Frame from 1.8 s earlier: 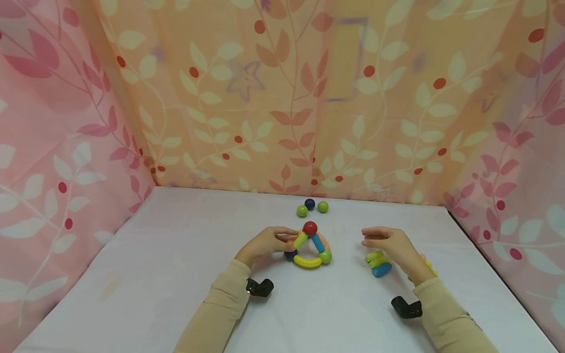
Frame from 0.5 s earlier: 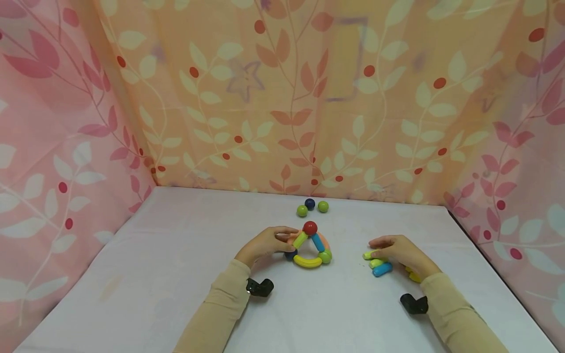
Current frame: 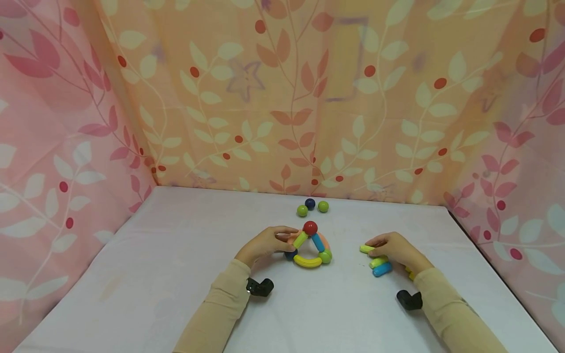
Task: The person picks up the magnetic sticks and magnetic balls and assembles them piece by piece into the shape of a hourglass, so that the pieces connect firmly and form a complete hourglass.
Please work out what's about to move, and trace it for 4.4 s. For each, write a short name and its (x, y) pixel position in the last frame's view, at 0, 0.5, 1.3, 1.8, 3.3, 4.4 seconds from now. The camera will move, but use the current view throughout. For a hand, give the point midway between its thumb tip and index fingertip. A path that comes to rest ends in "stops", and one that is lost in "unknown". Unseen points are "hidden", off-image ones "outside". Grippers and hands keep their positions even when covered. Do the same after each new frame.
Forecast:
lime green magnetic stick: (368, 249) (348, 231) (315, 211) (307, 214) stops
right hand: (367, 251) (347, 234) (313, 212) (304, 211) (350, 228) (378, 254)

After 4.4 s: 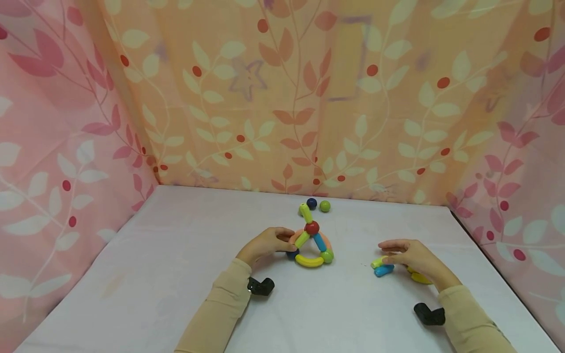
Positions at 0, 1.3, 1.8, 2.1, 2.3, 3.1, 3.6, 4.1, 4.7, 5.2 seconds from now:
lime green magnetic stick: (380, 262) (372, 257) (344, 224) (326, 213) (323, 212) stops
right hand: (380, 254) (370, 259) (342, 224) (326, 213) (323, 212) (335, 205) (329, 200) (324, 202) (327, 195) (331, 192)

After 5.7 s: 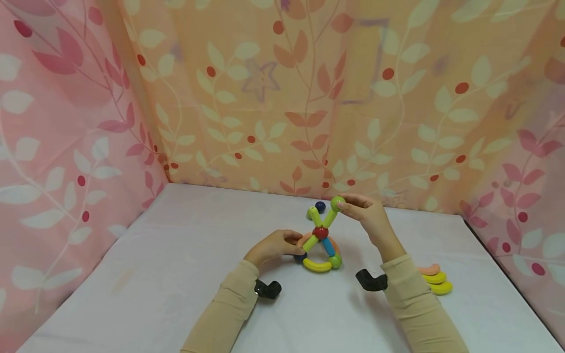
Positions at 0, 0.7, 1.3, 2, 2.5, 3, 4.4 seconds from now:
green magnetic ball: (310, 214) (310, 214) (310, 214) (310, 213) (297, 201) (300, 197) (310, 202)
left hand: (303, 246) (295, 220) (309, 209) (311, 217) (299, 200) (301, 196) (310, 201)

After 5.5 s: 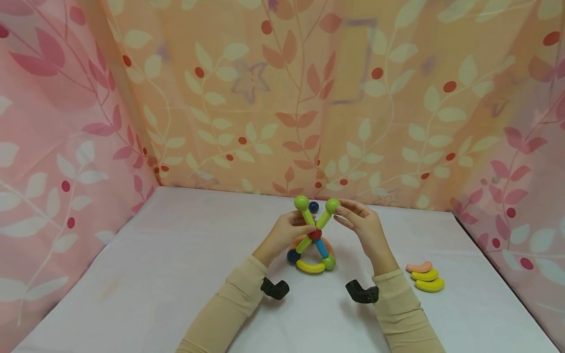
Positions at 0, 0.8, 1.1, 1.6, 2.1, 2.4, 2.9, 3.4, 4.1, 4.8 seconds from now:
peach curved magnetic stick: (420, 268) (420, 268) (420, 268) (420, 268) (420, 268) (417, 265) (413, 262) (408, 257) (368, 205) (338, 189)
left hand: (315, 223) (319, 224) (319, 224) (319, 224) (319, 224) (319, 224) (318, 224) (319, 224) (319, 223) (311, 211)
right hand: (337, 205) (367, 217) (404, 234) (425, 255) (420, 260) (418, 260) (412, 264) (409, 260) (366, 207) (338, 189)

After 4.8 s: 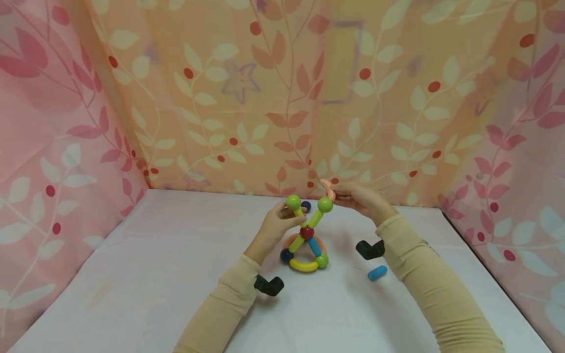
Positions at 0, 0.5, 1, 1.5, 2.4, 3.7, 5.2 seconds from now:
green magnetic ball: (325, 205) (325, 205) (325, 205) (325, 205) (325, 205) (333, 214) (322, 202)
peach curved magnetic stick: (328, 188) (325, 187) (318, 187) (313, 193) (314, 196) (316, 199) (303, 196)
left hand: (303, 210) (293, 202) (294, 203) (296, 203) (296, 203) (297, 201) (290, 203)
right hand: (329, 188) (325, 186) (317, 185) (315, 192) (318, 197) (338, 233) (335, 244)

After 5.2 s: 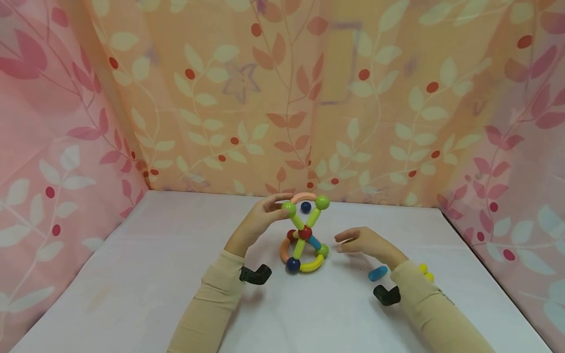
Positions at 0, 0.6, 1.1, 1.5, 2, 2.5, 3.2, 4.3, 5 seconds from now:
blue magnetic stick: (378, 273) (378, 273) (377, 273) (353, 255) (322, 229) (314, 227) stops
right hand: (335, 244) (368, 267) (373, 276) (348, 258) (320, 229) (312, 226) (312, 227) (305, 199) (299, 206)

